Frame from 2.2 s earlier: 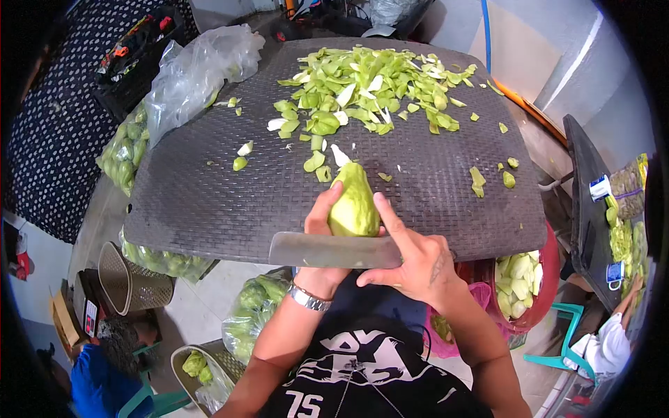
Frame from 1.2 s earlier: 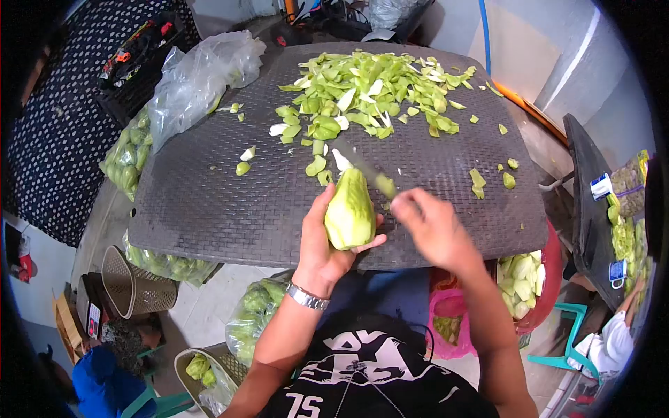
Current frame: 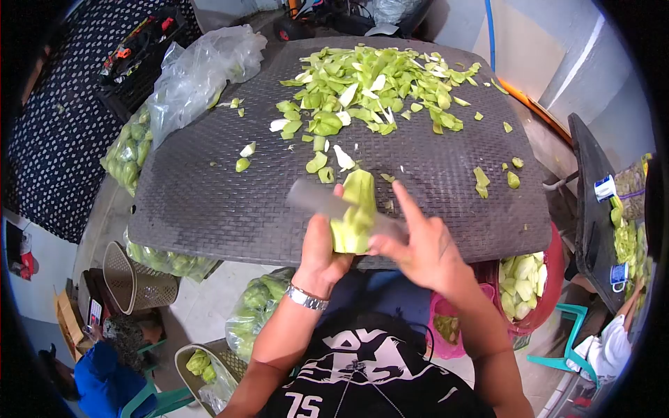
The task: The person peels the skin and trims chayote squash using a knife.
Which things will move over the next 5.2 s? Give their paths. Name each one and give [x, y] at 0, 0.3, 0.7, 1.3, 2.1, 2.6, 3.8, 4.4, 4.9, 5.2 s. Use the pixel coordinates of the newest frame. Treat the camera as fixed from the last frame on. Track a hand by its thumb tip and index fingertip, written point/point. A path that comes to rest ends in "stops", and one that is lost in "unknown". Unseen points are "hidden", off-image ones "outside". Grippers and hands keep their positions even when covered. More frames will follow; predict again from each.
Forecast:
large kitchen knife with black handle: [355, 214] [347, 234] [356, 223] [394, 169] [374, 196] [364, 208] [432, 191] [362, 243] [372, 230] [422, 149]
pale green chayote squash: [354, 212] [360, 212] [359, 217] [354, 221] [359, 231] [359, 234] [364, 225] [370, 220] [367, 237] [360, 234]
left hand: [333, 187]/[363, 188] [335, 192]/[366, 190] [332, 194]/[369, 194] [328, 196]/[372, 198] [333, 201]/[370, 199] [329, 208]/[370, 208] [343, 198]/[377, 200] [343, 201]/[378, 198] [345, 218]/[378, 214] [334, 209]/[376, 205]
right hand: [370, 244]/[406, 186] [361, 257]/[394, 183] [373, 250]/[406, 185] [406, 203]/[425, 181] [387, 226]/[423, 175] [377, 234]/[414, 176] [450, 170]/[396, 213] [374, 269]/[409, 229] [389, 249]/[422, 215] [440, 168]/[445, 195]

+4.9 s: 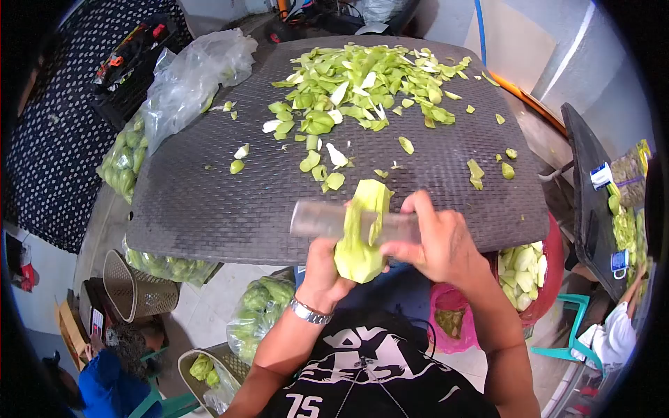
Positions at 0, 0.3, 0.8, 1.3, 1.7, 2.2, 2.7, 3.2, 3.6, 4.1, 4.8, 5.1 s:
large kitchen knife with black handle: [366, 225] [414, 143] [427, 190] [343, 264] [343, 267] [355, 221] [355, 249] [369, 218] [438, 184] [344, 257] [364, 227] [411, 147]
pale green chayote squash: [362, 232] [354, 229] [347, 226] [350, 223] [353, 223] [346, 225] [349, 226] [353, 240] [343, 223] [344, 215] [343, 226] [342, 220]
left hand: [339, 214]/[372, 209] [327, 206]/[370, 200] [327, 204]/[354, 196] [326, 204]/[361, 199] [330, 207]/[363, 198] [322, 200]/[356, 195] [322, 204]/[358, 197] [316, 213]/[356, 208] [311, 200]/[347, 194] [320, 205]/[354, 200] [313, 209]/[348, 201] [314, 200]/[344, 192]
right hand: [384, 243]/[416, 208] [433, 161]/[439, 189] [445, 167]/[406, 199] [352, 292]/[387, 250] [353, 291]/[388, 251] [376, 249]/[404, 248] [367, 272]/[400, 240] [381, 241]/[414, 223] [454, 164]/[433, 214] [357, 283]/[387, 246] [380, 249]/[412, 228] [435, 173]/[450, 199]

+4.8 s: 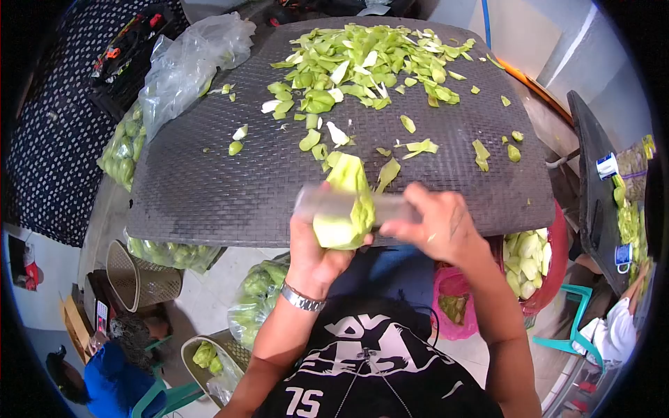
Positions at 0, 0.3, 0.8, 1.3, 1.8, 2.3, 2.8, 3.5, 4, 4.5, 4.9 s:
large kitchen knife with black handle: [366, 206] [414, 124] [357, 213] [362, 219] [447, 157] [353, 200] [355, 220] [417, 160] [425, 170] [359, 230] [370, 240]
pale green chayote squash: [344, 205] [342, 199] [355, 200] [356, 202] [347, 204] [348, 203] [351, 204] [347, 210] [349, 212] [361, 211] [365, 212]
left hand: [312, 187]/[349, 179] [312, 177]/[344, 170] [328, 183]/[359, 181] [328, 185]/[356, 180] [323, 182]/[357, 179] [318, 184]/[343, 175] [314, 189]/[341, 181] [323, 186]/[356, 184] [319, 189]/[354, 186] [331, 194]/[370, 193] [333, 196]/[371, 192]
right hand: [382, 229]/[415, 207] [439, 151]/[455, 179] [373, 240]/[411, 212] [378, 242]/[412, 214] [461, 140]/[442, 181] [373, 230]/[397, 223] [375, 245]/[410, 222] [432, 192]/[450, 203] [419, 191]/[431, 209] [379, 260]/[410, 228] [390, 263]/[420, 234]

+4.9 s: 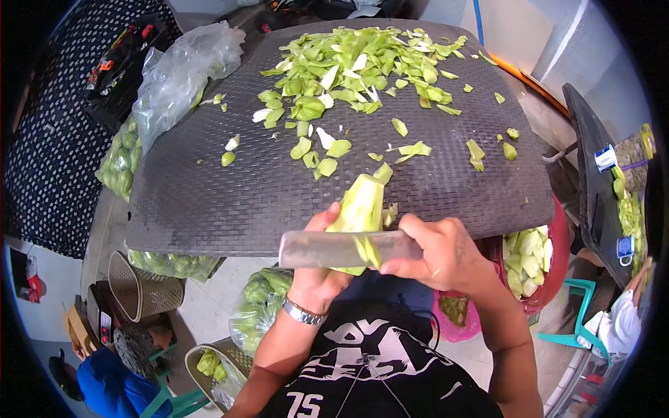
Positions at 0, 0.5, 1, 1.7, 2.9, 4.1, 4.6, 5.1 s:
large kitchen knife with black handle: [361, 249] [488, 119] [424, 140] [372, 204] [349, 229] [343, 234] [333, 250] [355, 235]
pale green chayote squash: [356, 219] [333, 221] [354, 255] [324, 221] [338, 217] [340, 229] [339, 227] [347, 226]
left hand: [323, 205]/[362, 199] [304, 202]/[345, 197] [322, 245]/[374, 228] [277, 202]/[326, 194] [303, 186]/[321, 173] [310, 188]/[324, 181] [308, 174]/[331, 178] [273, 174]/[329, 177]
right hand: [381, 272]/[412, 240] [493, 136]/[487, 170] [411, 153]/[394, 193] [402, 199]/[370, 256] [364, 270]/[371, 216] [361, 267]/[359, 216] [356, 273]/[363, 218] [367, 261]/[362, 226]

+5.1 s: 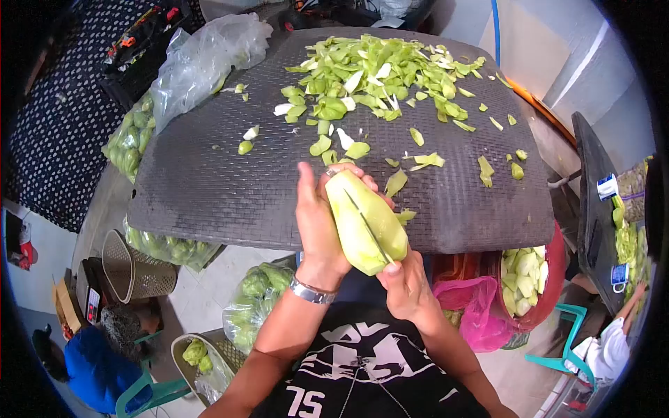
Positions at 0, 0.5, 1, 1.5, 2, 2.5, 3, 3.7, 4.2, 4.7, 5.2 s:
large kitchen knife with black handle: [372, 232] [381, 187] [408, 231] [420, 233] [427, 217] [424, 199] [415, 192] [414, 191] [427, 165] [457, 178] [443, 189]
pale green chayote squash: [366, 223] [381, 197] [398, 210] [411, 207] [413, 201] [402, 190] [400, 188] [396, 190] [363, 191] [408, 182] [415, 192]
peeled chayote half: hidden hidden hidden hidden hidden hidden hidden [404, 169] [409, 141] stops
left hand: [299, 164]/[355, 173] [319, 144]/[328, 101] [428, 194]/[395, 176] [441, 204]/[455, 171] [429, 199]/[443, 164] [406, 199]/[398, 163] [401, 215]/[393, 159] [393, 205]/[400, 163] [370, 196]/[336, 177] [405, 198]/[387, 169] [417, 194]/[401, 183]
right hand: [384, 257]/[378, 225] [398, 214]/[397, 225] [410, 249]/[421, 241] [417, 248]/[424, 251] [430, 238]/[436, 242] [433, 211]/[440, 213] [434, 204]/[439, 200] [423, 204]/[431, 194] [435, 192]/[432, 207] [451, 208]/[440, 211] [434, 211]/[430, 211]

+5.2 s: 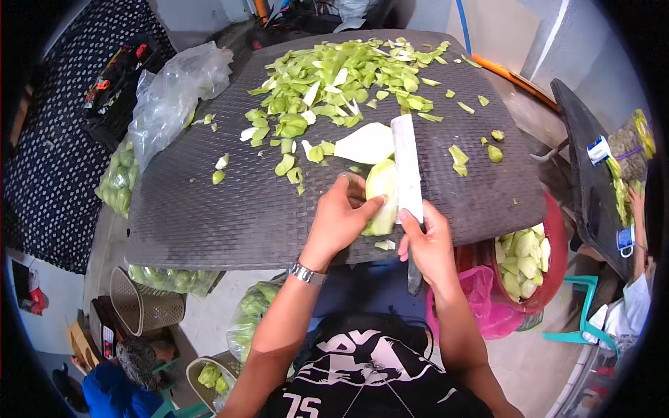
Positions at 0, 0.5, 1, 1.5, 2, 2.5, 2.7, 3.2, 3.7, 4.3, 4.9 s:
large kitchen knife with black handle: [409, 188] [483, 186] [440, 164] [354, 185] [309, 230] [311, 211] [334, 155] [325, 217] [354, 257] [365, 248] [359, 244]
pale green chayote squash: [380, 196] [400, 178] [394, 187] [316, 195] [323, 203] [312, 213] [300, 203] [265, 192] [285, 194] [305, 204] [308, 208]
left hand: [382, 199]/[366, 189] [406, 190]/[377, 166] [391, 194]/[379, 170] [300, 177]/[309, 161] [288, 189]/[314, 179] [296, 183]/[321, 178] [277, 181]/[301, 172] [232, 177]/[264, 162] [249, 170]/[289, 163] [277, 170]/[319, 172] [272, 180]/[323, 181]
right hand: [401, 213]/[399, 212] [468, 202]/[469, 203] [422, 183]/[429, 174] [364, 219]/[389, 182] [318, 261]/[357, 185] [330, 237]/[347, 208] [352, 148]/[333, 194] [336, 245]/[332, 235] [368, 289]/[369, 275] [384, 273]/[385, 273] [374, 266]/[377, 265]

